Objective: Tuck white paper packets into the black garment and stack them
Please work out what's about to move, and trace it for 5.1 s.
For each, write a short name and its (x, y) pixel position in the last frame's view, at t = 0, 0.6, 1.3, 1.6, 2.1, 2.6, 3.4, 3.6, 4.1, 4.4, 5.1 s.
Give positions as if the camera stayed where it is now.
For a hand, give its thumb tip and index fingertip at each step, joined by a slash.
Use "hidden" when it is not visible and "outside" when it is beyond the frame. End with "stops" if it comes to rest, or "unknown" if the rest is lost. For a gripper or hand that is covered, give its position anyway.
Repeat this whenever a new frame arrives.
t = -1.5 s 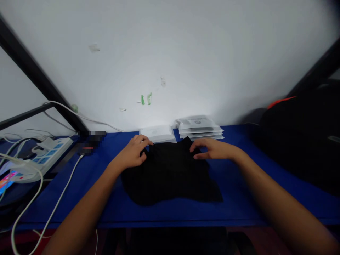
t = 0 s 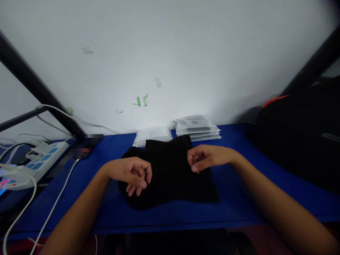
translucent white packet: (195, 123) (194, 123) (164, 147) (164, 148) (166, 148) (158, 153) (167, 143) (167, 140) (173, 156) (172, 154) (175, 155)
folded black garment: hidden hidden hidden hidden hidden hidden hidden (167, 138) (172, 160) (172, 163) (173, 167)
left hand: (149, 186)/(148, 181) (161, 182)/(163, 160) (159, 164)/(152, 143) (157, 157)/(158, 148) (154, 153)/(158, 151) (169, 172)/(171, 172) (146, 145)/(145, 145) (144, 145)/(142, 143) (154, 155)/(154, 157) (158, 160)/(158, 162) (163, 163)/(164, 166)
right hand: (190, 168)/(192, 165) (203, 132)/(199, 125) (180, 156)/(173, 153) (179, 155)/(173, 152) (184, 152)/(180, 151) (178, 166)/(170, 165) (194, 138)/(192, 141) (190, 137)/(190, 138) (190, 152)/(184, 146) (170, 175)/(161, 173) (178, 165)/(168, 157)

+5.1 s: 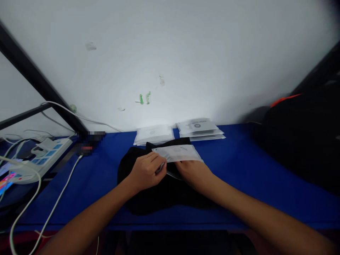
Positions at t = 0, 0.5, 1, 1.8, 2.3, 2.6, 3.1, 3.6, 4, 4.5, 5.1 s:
translucent white packet: (177, 154) (179, 149) (159, 133) (156, 131) stops
folded black garment: (175, 166) (177, 166) (176, 169) (172, 166) (170, 163) (170, 173) (167, 163) (168, 156) stops
left hand: (165, 162)/(166, 165) (167, 168)/(177, 154) (140, 145)/(152, 135) (143, 143)/(137, 137) (156, 150)/(154, 139) (170, 196)/(175, 152) (161, 180)/(167, 146) (158, 172)/(164, 149) (152, 176)/(157, 159) (136, 153)/(142, 146) (140, 169)/(149, 152)
right hand: (180, 164)/(170, 156) (182, 164)/(175, 160) (189, 182)/(178, 176) (184, 179)/(168, 172) (181, 169)/(166, 163) (174, 171)/(164, 166) (182, 161)/(171, 159) (192, 156)/(179, 155) (200, 151)/(186, 148) (201, 150)/(195, 157) (200, 164)/(185, 155)

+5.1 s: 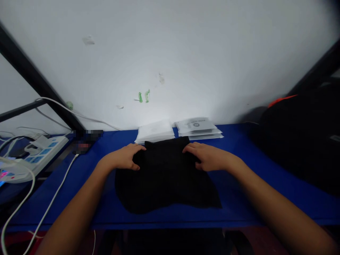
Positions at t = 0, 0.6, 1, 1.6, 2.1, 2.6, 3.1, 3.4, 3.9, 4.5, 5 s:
translucent white packet: (198, 125) (198, 125) (198, 125) (198, 125) (198, 125) (195, 124) (195, 122) (175, 131) (168, 141) (159, 149) (160, 149)
left hand: (139, 167)/(148, 150) (142, 140)/(140, 139) (134, 157)/(139, 148) (149, 163)/(147, 155) (153, 181)/(153, 175) (161, 180)/(161, 151) (162, 183)/(163, 155) (161, 155)/(154, 135) (149, 143)/(151, 145) (170, 165)/(172, 164) (168, 161)/(167, 161)
right hand: (199, 163)/(183, 154) (191, 136)/(191, 131) (180, 158)/(179, 153) (180, 158)/(177, 153) (193, 163)/(189, 164) (207, 133)/(199, 125) (209, 126)/(206, 120) (191, 139)/(183, 133) (183, 147)/(184, 144) (176, 161)/(175, 163) (178, 161)/(175, 165)

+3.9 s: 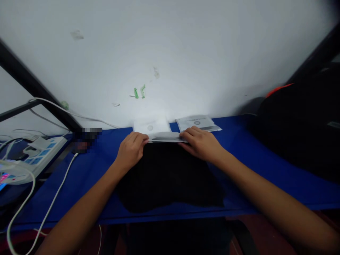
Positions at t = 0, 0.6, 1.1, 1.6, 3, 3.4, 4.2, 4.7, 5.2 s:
translucent white packet: (165, 137) (156, 145) (157, 145) (164, 141) (170, 142) (165, 144) (168, 140) (154, 124) (154, 126)
folded black garment: hidden hidden hidden hidden (166, 151) (169, 159) (169, 159) (170, 158) (168, 153)
left hand: (146, 140)/(148, 141) (167, 160)/(169, 159) (165, 156)/(165, 156) (144, 138)/(146, 140) (156, 148)/(153, 153) (164, 155)/(160, 159) (144, 147)/(148, 147) (134, 130)/(138, 123) (143, 142)/(144, 129)
right hand: (180, 142)/(181, 139) (174, 156)/(172, 158) (175, 156)/(173, 160) (186, 142)/(180, 145) (172, 159)/(161, 156) (173, 158)/(164, 151) (195, 182)/(174, 159) (182, 179)/(165, 162) (178, 153)/(164, 151)

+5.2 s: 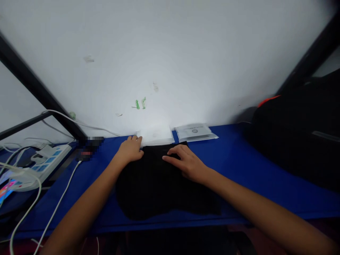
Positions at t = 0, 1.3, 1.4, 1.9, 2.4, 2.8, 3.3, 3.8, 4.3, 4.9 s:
left hand: (144, 150)/(145, 137) (129, 165)/(135, 143) (129, 164)/(137, 147) (136, 152)/(139, 145) (146, 160)/(148, 159) (147, 156)/(146, 154) (156, 172)/(155, 160) (153, 167)/(153, 168) (150, 169)/(147, 170) (141, 178)/(136, 173)
right hand: (177, 160)/(164, 158) (197, 157)/(188, 164) (191, 159)/(184, 161) (190, 166)/(178, 157) (186, 150)/(182, 147) (179, 148)/(180, 149) (175, 162)/(175, 154) (178, 167)/(179, 165) (184, 167)/(183, 167) (184, 190)/(193, 187)

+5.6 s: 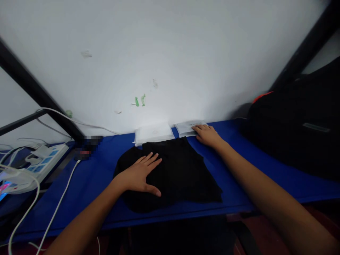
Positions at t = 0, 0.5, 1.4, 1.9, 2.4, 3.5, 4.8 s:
translucent white packet: (191, 127) (189, 124) (162, 148) (152, 155) (156, 155) (159, 157) (161, 150)
left hand: (159, 197)/(163, 160) (165, 184)/(160, 149) (147, 151)/(150, 149) (161, 173)/(168, 172) (160, 169)/(165, 170) (156, 161)/(161, 163) (134, 143)/(137, 144)
right hand: (198, 135)/(192, 128) (196, 128)/(193, 125) (178, 153)/(176, 154) (172, 172)/(165, 169) (177, 171)/(169, 170) (173, 170)/(183, 175) (181, 148)/(190, 153)

